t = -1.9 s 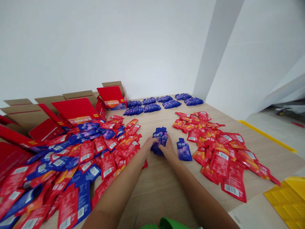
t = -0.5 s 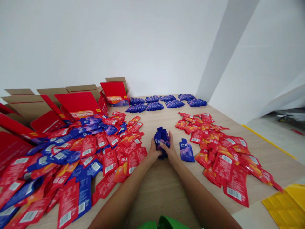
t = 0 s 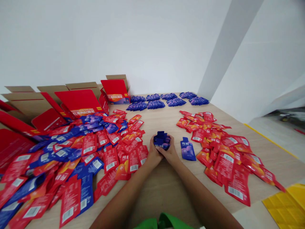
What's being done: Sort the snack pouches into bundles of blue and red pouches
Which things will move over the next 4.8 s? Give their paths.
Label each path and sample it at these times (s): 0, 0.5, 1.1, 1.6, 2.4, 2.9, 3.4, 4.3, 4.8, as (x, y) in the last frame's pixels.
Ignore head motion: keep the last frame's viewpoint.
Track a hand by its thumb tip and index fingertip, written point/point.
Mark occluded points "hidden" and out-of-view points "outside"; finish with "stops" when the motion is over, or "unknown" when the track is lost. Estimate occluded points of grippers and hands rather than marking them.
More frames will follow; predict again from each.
bundle of blue pouches: (162, 141) (159, 141) (153, 142) (157, 144) (160, 149) (164, 149) (164, 147) (174, 146) (174, 145)
blue pouch: (188, 149) (188, 149) (186, 151) (176, 136) hidden hidden hidden hidden hidden
heap of red and blue pouches: (115, 138) (115, 138) (115, 138) (115, 138) (115, 138) (115, 138) (115, 138) (115, 138) (123, 133)
left hand: (166, 153)/(159, 138) (164, 150)/(157, 136) (155, 144)/(155, 141) (158, 143)/(154, 138) (158, 146)/(152, 141) (167, 154)/(159, 140) (169, 149)/(162, 141) unknown
right hand: (158, 148)/(165, 137) (159, 144)/(162, 137) (185, 150)/(190, 144) (175, 139)/(174, 133) (160, 153)/(161, 142) (163, 156)/(169, 142) (162, 156)/(168, 142) (176, 147)/(171, 145) unknown

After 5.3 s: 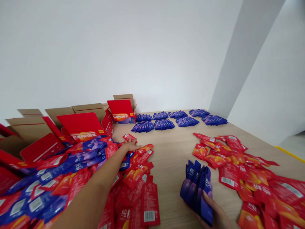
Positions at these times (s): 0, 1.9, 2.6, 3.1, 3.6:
bundle of blue pouches: (197, 190) (219, 187) (235, 184) (221, 187) (158, 145)
red pouch: hidden hidden hidden (161, 154) (153, 156)
heap of red and blue pouches: (128, 167) (131, 175) (168, 190) (150, 183) (150, 187)
left hand: (142, 148)/(136, 141) (141, 148)/(140, 141) (204, 172)/(196, 156) (156, 160)/(156, 155) (152, 162)/(151, 160)
right hand: (202, 192)/(194, 190) (222, 189)/(213, 181) (235, 187)/(228, 174) (219, 190)/(216, 176) (156, 146)/(156, 144)

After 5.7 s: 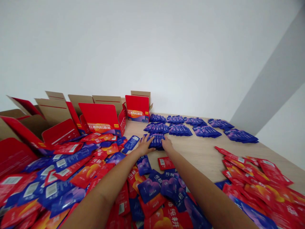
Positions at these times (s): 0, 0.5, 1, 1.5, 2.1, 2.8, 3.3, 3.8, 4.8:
red pouch: (166, 163) (166, 163) (166, 163) (166, 163) (166, 163) (166, 163) (166, 163) (166, 163) (175, 166)
left hand: (155, 150)/(154, 137) (157, 149)/(157, 137) (146, 133)/(149, 132) (142, 134)/(144, 134) (143, 147)/(147, 138) (148, 146)/(150, 136) (152, 143)/(152, 136) (158, 144)/(157, 139) (143, 136)/(145, 135)
right hand: (161, 139)/(163, 136) (162, 148)/(162, 139) (170, 157)/(167, 147) (169, 168)/(165, 159) (175, 169)/(170, 159) (174, 168)/(170, 159) (171, 151)/(171, 145) (160, 143)/(160, 137) (173, 163)/(172, 154)

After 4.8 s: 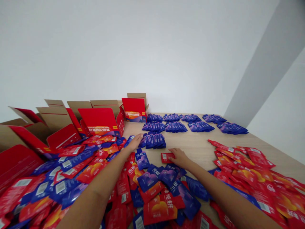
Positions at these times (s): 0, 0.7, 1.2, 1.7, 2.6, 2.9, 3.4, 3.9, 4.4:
bundle of blue pouches: hidden hidden hidden hidden hidden hidden (159, 202) (161, 200) (139, 200)
blue pouch: hidden hidden hidden hidden (173, 177) (172, 185) (180, 167) (162, 201) hidden
red pouch: (168, 158) (188, 169) (203, 174) stops
heap of red and blue pouches: (156, 187) (156, 187) (151, 188) (129, 195) outside stops
left hand: (141, 135)/(143, 134) (136, 151)/(134, 147) (123, 151)/(127, 150) (119, 160)/(127, 154) (144, 210)/(149, 210) (151, 220)/(147, 210) (138, 184)/(152, 190) (155, 183)/(166, 184) (144, 193)/(148, 190)
right hand: (170, 157)/(168, 149) (190, 171)/(186, 160) (169, 168)/(162, 157) (139, 170)/(135, 162) (177, 184)/(176, 161) (181, 188)/(179, 188) (191, 170)/(187, 173) (175, 191)/(171, 192) (171, 193)/(168, 190)

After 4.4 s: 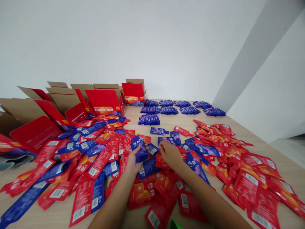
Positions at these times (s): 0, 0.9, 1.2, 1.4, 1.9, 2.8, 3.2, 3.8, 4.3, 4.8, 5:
bundle of blue pouches: (140, 149) (145, 155) (142, 153) (141, 152) (142, 153) (136, 150) (138, 149) (137, 150) (141, 150) (141, 149) (144, 154)
blue pouch: hidden hidden hidden (152, 149) (152, 149) (151, 149) (157, 142) hidden hidden hidden hidden
blue pouch: (176, 138) (176, 138) (176, 138) (176, 138) (176, 138) (176, 138) (176, 138) (176, 138) (176, 137) (152, 148) hidden
left hand: (142, 146)/(145, 144) (142, 146)/(147, 147) (142, 149)/(145, 147) (143, 156)/(147, 149) (142, 147)/(147, 148) (138, 151)/(139, 143) (140, 148)/(142, 143) (138, 147)/(140, 145) (137, 146)/(144, 144) (140, 146)/(146, 145) (140, 147)/(146, 148)
right hand: (160, 146)/(159, 146) (148, 149)/(145, 150) (146, 139)/(142, 135) (157, 135)/(157, 127) (165, 137)/(161, 136) (151, 151)/(153, 145) (160, 143)/(160, 142) (135, 162)/(137, 149) (175, 140)/(178, 138) (161, 139)/(158, 141) (143, 148)/(141, 147)

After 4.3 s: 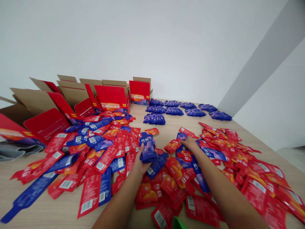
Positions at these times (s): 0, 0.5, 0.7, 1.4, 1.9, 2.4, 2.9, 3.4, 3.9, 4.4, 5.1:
bundle of blue pouches: (148, 148) (148, 147) (151, 152) (150, 144) (155, 147) (155, 147) (155, 147) (151, 146) (148, 146) (153, 147) (156, 150)
blue pouch: (182, 137) (160, 147) hidden hidden hidden hidden hidden hidden hidden hidden hidden
blue pouch: (200, 177) (200, 177) (200, 177) (200, 177) (200, 177) (200, 177) (200, 177) (200, 177) (200, 177) (201, 160) (163, 145)
left hand: (144, 143)/(151, 142) (148, 144)/(153, 143) (147, 145)/(152, 146) (154, 147)/(152, 143) (152, 146)/(153, 143) (154, 148)/(152, 145) (153, 148)/(153, 145) (154, 149)/(153, 145) (148, 147)/(151, 146) (153, 149)/(155, 147) (160, 154)/(159, 150)
right hand: (180, 140)/(184, 139) (170, 138)/(166, 140) (151, 146)/(149, 145) (156, 157)/(154, 147) (157, 155)/(162, 142) (158, 156)/(162, 142) unknown

